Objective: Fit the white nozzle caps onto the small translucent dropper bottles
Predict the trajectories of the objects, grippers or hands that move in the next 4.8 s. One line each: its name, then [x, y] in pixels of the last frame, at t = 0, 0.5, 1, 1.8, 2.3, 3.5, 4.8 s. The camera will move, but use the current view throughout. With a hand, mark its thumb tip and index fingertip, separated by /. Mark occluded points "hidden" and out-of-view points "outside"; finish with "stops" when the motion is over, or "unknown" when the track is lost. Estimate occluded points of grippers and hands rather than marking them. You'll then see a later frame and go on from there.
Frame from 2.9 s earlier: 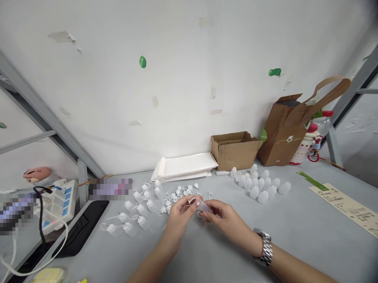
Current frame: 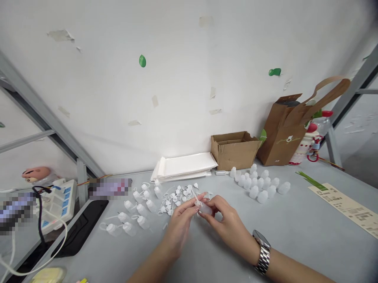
small translucent dropper bottle: [205, 209] [204, 211] [204, 211] [203, 213] [204, 215] [206, 203] [210, 197]
thin white tether strap with ring: [196, 199] [196, 200] [196, 200] [197, 199] [197, 202] [198, 194] [202, 186]
left hand: [199, 206]/[204, 195] [198, 207]/[204, 197] [196, 206]/[203, 198] [196, 204]/[201, 191] [198, 203]/[204, 199] [199, 202]/[200, 195] [196, 212]/[200, 206]
right hand: [204, 212]/[204, 210] [202, 214]/[205, 213] [202, 214]/[206, 215] [201, 221]/[206, 221] [205, 221]/[209, 223] [203, 206]/[201, 206] [207, 199]/[205, 200]

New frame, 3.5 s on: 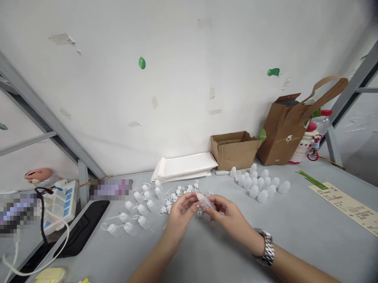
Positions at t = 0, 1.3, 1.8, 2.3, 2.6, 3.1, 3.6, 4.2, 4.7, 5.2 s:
small translucent dropper bottle: [206, 203] [210, 197] [210, 197] [209, 197] [209, 197] [205, 206] [205, 203] [202, 206] [203, 210] [204, 210]
thin white tether strap with ring: [198, 193] [202, 186] [202, 185] [202, 185] [201, 186] [195, 195] [196, 193] [194, 195] [192, 197] [189, 203]
left hand: [200, 201]/[200, 195] [197, 212]/[200, 206] [195, 210]/[197, 200] [194, 209]/[198, 204] [195, 206]/[198, 200] [198, 204]/[198, 198] [192, 196]/[191, 192] [192, 196]/[191, 189] [195, 198]/[195, 192] [195, 198]/[197, 199]
right hand: [203, 206]/[202, 206] [207, 198]/[205, 200] [207, 198]/[205, 200] [207, 199]/[205, 201] [206, 199]/[204, 201] [201, 209]/[200, 210] [203, 206]/[202, 208] [201, 210]/[199, 214] [201, 214]/[200, 218] [201, 213]/[200, 215]

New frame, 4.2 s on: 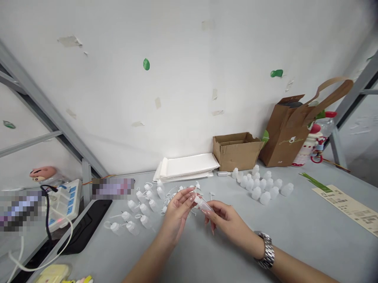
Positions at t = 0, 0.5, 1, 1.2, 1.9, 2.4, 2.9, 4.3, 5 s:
thin white tether strap with ring: [196, 195] [194, 198] [191, 203] [189, 205] [188, 205] [194, 201] [189, 206] [205, 210] [205, 205]
left hand: [194, 196]/[193, 189] [197, 199]/[197, 192] [197, 199]/[199, 199] [197, 199]/[199, 199] [197, 199]/[197, 200] [197, 199]/[193, 201] stops
right hand: [203, 210]/[200, 215] [203, 214]/[202, 218] [203, 214]/[202, 215] [205, 207]/[202, 220] [203, 209]/[205, 218] [202, 209]/[205, 216] [206, 205]/[202, 221] [207, 208]/[207, 224] [209, 199]/[206, 221]

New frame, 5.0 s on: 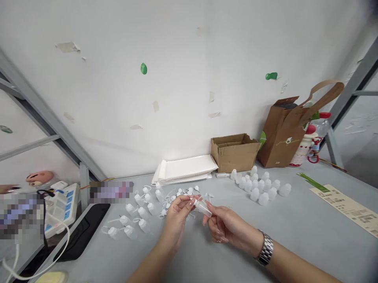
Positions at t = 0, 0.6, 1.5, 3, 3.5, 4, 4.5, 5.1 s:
thin white tether strap with ring: [203, 208] [200, 209] [200, 202] [192, 212] [194, 209] [196, 207] [202, 206] [197, 200]
right hand: [207, 201]/[204, 224] [207, 199]/[205, 222] [206, 202]/[204, 218] [202, 210]/[207, 213] [203, 208]/[205, 220] [202, 209]/[203, 215] [209, 199]/[206, 223] [205, 203]/[207, 216]

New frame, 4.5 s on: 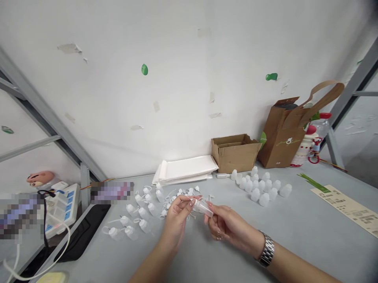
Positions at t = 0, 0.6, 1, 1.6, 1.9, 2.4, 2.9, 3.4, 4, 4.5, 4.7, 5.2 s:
thin white tether strap with ring: [203, 207] [198, 200] [197, 202] [197, 217] [200, 214] [201, 205] [197, 202] [205, 197] [205, 195] [203, 206] stops
left hand: [195, 200]/[193, 203] [194, 200]/[192, 202] [194, 200]/[192, 202] [197, 201]/[195, 204] [197, 202]/[195, 204] [197, 202]/[195, 204] [196, 200]/[195, 200] [201, 203]/[196, 199] [202, 204]/[199, 210] [201, 204]/[201, 200] [199, 203]/[199, 197] [201, 203]/[203, 203]
right hand: [210, 199]/[206, 223] [206, 204]/[207, 217] [205, 204]/[205, 213] [204, 205]/[202, 217] [203, 208]/[207, 216] [204, 207]/[205, 222] [202, 211]/[205, 217] [205, 206]/[206, 211] [206, 205]/[209, 217] [201, 210]/[204, 223] [202, 211]/[204, 224] [208, 201]/[209, 222]

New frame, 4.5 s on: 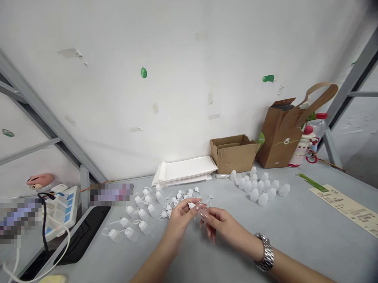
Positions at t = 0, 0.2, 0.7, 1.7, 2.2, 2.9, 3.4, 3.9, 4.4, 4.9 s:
small translucent dropper bottle: [204, 213] [203, 213] [207, 209] [203, 208] [202, 209] [205, 208] [207, 203] [208, 201] [206, 205] [205, 207]
thin white tether strap with ring: [202, 207] [201, 206] [203, 205] hidden hidden [197, 204] [196, 205] [194, 199] [188, 203] [189, 205]
white nozzle cap: [192, 205] [191, 205] [195, 203] [195, 202] [193, 202] [196, 202] [199, 199] [200, 195] [198, 201] [197, 204]
left hand: [200, 204]/[200, 201] [198, 203]/[198, 198] [200, 204]/[202, 203] [199, 203]/[194, 213] [196, 201]/[197, 203] [198, 202]/[198, 204] [197, 202]/[200, 214] [192, 199]/[197, 202] [184, 194]/[188, 188] [187, 197]/[193, 188]
right hand: [200, 211]/[203, 224] [201, 211]/[203, 224] [208, 202]/[208, 222] [205, 204]/[208, 219] [201, 210]/[208, 219] [207, 200]/[209, 225] [211, 195]/[210, 217] [214, 192]/[212, 212] [210, 198]/[212, 218] [210, 200]/[213, 220]

